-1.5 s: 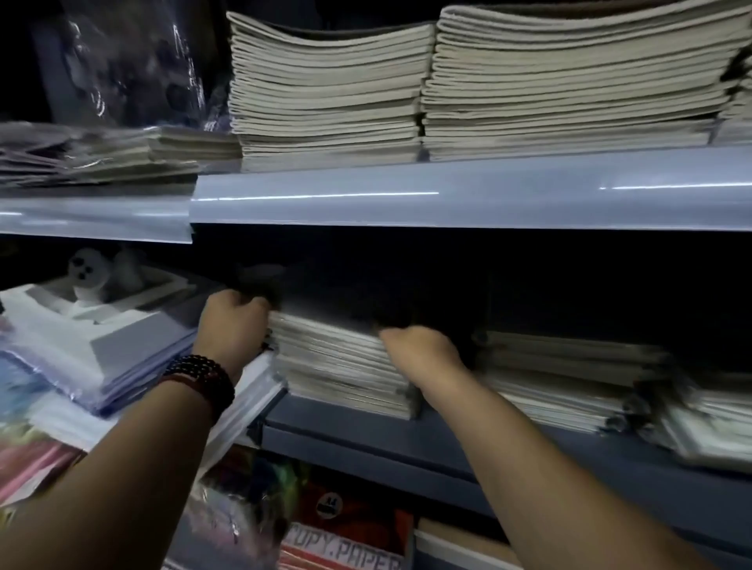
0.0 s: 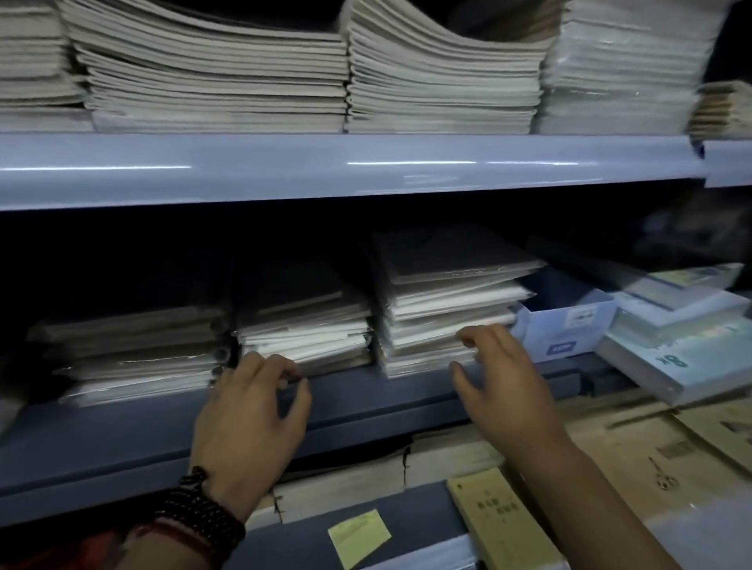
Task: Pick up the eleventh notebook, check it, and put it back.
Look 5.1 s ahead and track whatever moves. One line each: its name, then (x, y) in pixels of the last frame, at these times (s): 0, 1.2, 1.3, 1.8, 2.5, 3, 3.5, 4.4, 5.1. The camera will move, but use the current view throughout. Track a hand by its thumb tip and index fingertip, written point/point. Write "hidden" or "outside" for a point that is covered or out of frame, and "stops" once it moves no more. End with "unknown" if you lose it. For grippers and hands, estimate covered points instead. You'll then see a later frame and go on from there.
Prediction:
white spiral notebook with black cord: (447, 253) (447, 253) (452, 256) (436, 284) (404, 322) (379, 356) (373, 346) (396, 424) (352, 357)
left hand: (305, 386)/(303, 380) (433, 288)/(402, 290) (430, 307)/(416, 283) (408, 342)/(417, 306) (358, 328)/(350, 316) (305, 354)/(310, 354) (258, 357)/(255, 376) (263, 439)/(254, 405) (252, 362)/(262, 331)
right hand: (455, 361)/(456, 338) (468, 336)/(471, 313) (468, 334)/(472, 315) (550, 286)/(498, 290) (471, 318)/(465, 311) (447, 346)/(450, 381) (448, 370)/(446, 366) (440, 414)/(451, 363) (405, 384)/(400, 347)

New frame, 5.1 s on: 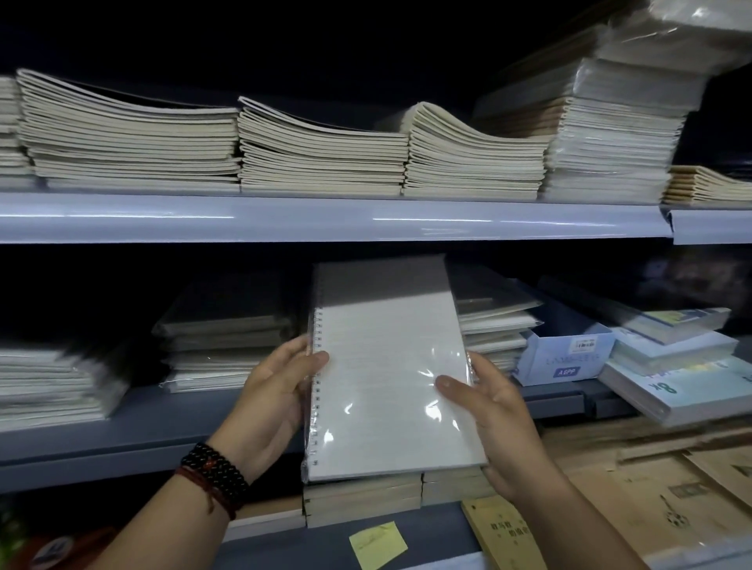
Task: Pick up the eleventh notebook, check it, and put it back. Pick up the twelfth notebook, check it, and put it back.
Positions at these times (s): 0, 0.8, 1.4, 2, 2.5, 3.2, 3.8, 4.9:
white spiral notebook with black cord: (389, 367) (384, 345) (348, 330) (92, 319) (23, 313) (32, 328) (32, 328) hidden
left hand: (326, 356)/(328, 336) (339, 409)/(338, 363) (283, 377)/(275, 361) outside outside outside (326, 383)/(324, 377) (449, 325)/(439, 305)
right hand: (439, 380)/(436, 353) (434, 394)/(438, 373) (383, 370)/(395, 360) (99, 329)/(133, 342) (40, 330)/(55, 365) (148, 378)/(152, 359) (402, 382)/(403, 364) (477, 309)/(469, 323)

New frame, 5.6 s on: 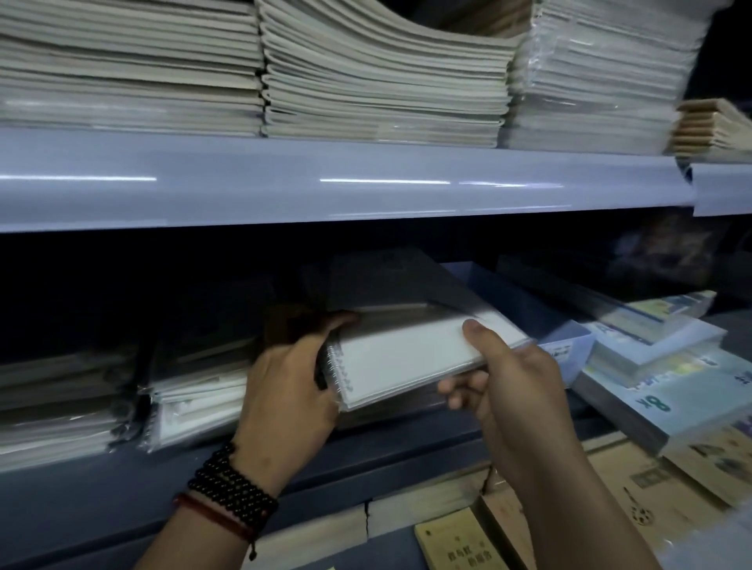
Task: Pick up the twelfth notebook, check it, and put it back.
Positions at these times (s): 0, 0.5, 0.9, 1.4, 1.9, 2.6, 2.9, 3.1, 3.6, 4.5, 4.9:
white spiral notebook with gray cord: (414, 327) (435, 380) (423, 367) (449, 372) (469, 401) (443, 429) (435, 396) (449, 420) (497, 469) (446, 388) (386, 374)
small thin notepad: (378, 282) (386, 285) (379, 284) (364, 262) (359, 279) (359, 279) (359, 279) (359, 279) (359, 279) hidden hidden
left hand: (327, 390)/(355, 315) (356, 370)/(362, 315) (366, 378)/(381, 305) (365, 347)/(337, 304) (392, 421)/(388, 418) (358, 432)/(370, 423) (338, 423)/(334, 413) (319, 422)/(346, 422) (360, 475)/(373, 432) (344, 500)/(350, 446) (291, 486)/(295, 444)
right hand: (465, 323)/(452, 348) (519, 351)/(502, 359) (487, 347)/(475, 346) (529, 363)/(519, 353) (559, 406)/(546, 386) (540, 451)/(537, 430) (529, 457)/(538, 448) (567, 448)/(574, 435) (621, 441)/(617, 414) (551, 440)/(552, 387) (466, 506)/(476, 434)

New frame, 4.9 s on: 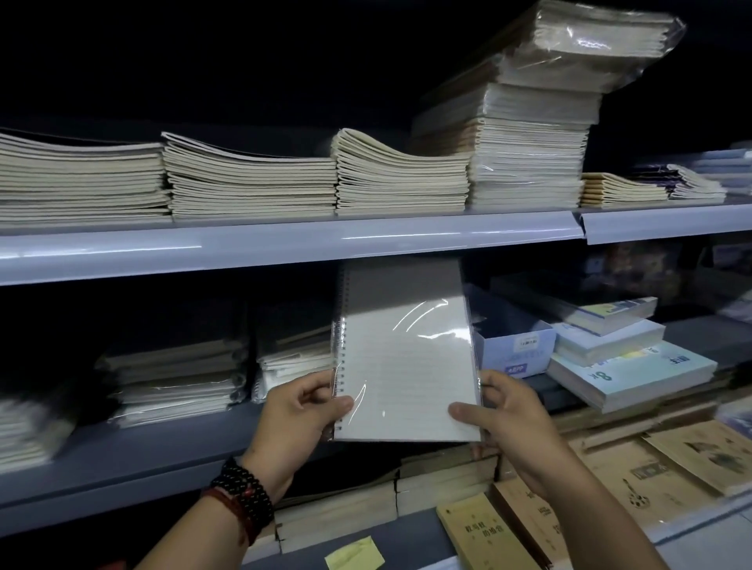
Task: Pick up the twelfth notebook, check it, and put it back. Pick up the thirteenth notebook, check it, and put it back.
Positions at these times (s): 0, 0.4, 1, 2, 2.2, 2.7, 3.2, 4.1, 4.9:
white spiral notebook with gray cord: (404, 350) (305, 349) outside outside outside outside outside outside hidden
left hand: (353, 404)/(354, 381) (238, 399)/(223, 381) outside outside outside outside outside outside (367, 351)/(361, 335)
right hand: (452, 412)/(458, 376) (345, 388)/(363, 378) (6, 388)/(49, 384) outside/(4, 412) (23, 412)/(28, 394) (59, 416)/(73, 396) outside (112, 419)/(112, 387) (396, 353)/(397, 332)

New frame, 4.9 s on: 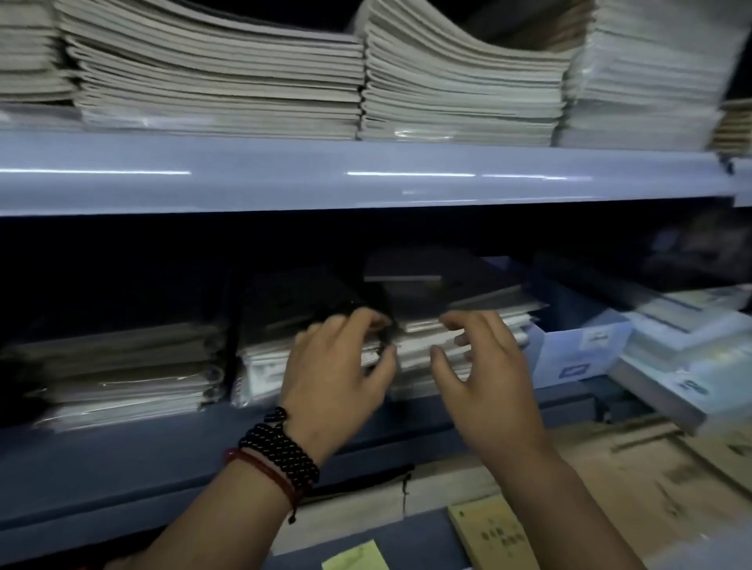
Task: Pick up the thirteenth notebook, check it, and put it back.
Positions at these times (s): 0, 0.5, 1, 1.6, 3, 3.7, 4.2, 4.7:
white spiral notebook with gray cord: (458, 288) (465, 282) (468, 298) (466, 295) (491, 342) (511, 380) (506, 423) (472, 397)
left hand: (397, 346)/(388, 322) (440, 325)/(444, 302) (456, 335)/(451, 283) (443, 337)/(432, 283) (414, 338)/(440, 289) (382, 330)/(379, 344) (430, 455)/(432, 419) (383, 402)/(379, 399)
right hand: (435, 349)/(438, 320) (448, 325)/(447, 322) (461, 338)/(456, 331) (485, 308)/(509, 306) (553, 355)/(538, 348) (590, 407)/(562, 383) (573, 416)/(563, 411) (555, 388)/(550, 392)

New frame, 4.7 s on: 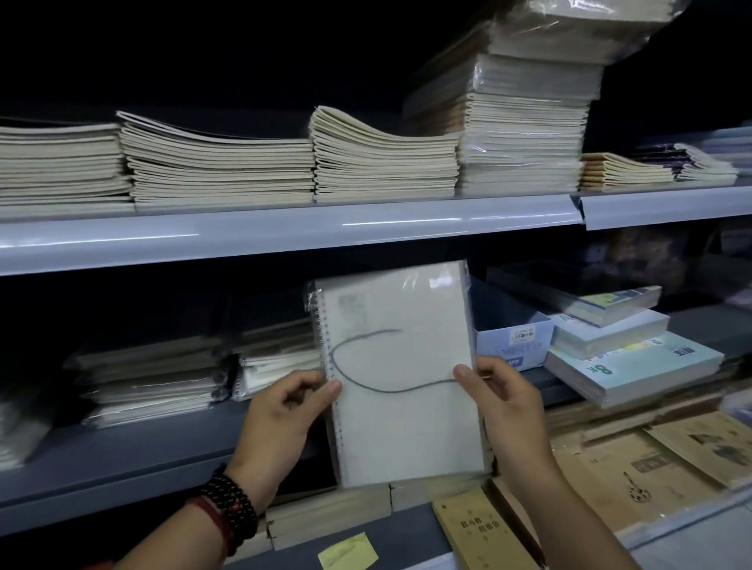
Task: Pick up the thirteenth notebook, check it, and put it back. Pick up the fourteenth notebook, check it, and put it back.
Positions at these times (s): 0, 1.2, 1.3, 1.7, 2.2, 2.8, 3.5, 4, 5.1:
white spiral notebook with gray cord: (399, 376) (376, 364) (374, 366) (384, 356) (244, 343) outside outside outside hidden
white plastic-wrapped spiral notebook: hidden hidden hidden hidden hidden hidden hidden (357, 318) (395, 317)
left hand: (337, 383)/(336, 383) (304, 351)/(288, 326) (306, 355)/(290, 328) (317, 414)/(321, 398) (167, 391)/(165, 368) outside outside (90, 435)/(91, 417) (391, 356)/(390, 325)
right hand: (459, 367)/(458, 370) (457, 356)/(443, 345) (434, 372)/(430, 361) (438, 365)/(442, 341) (294, 386)/(301, 358) outside outside (181, 400)/(174, 379) (402, 336)/(395, 322)

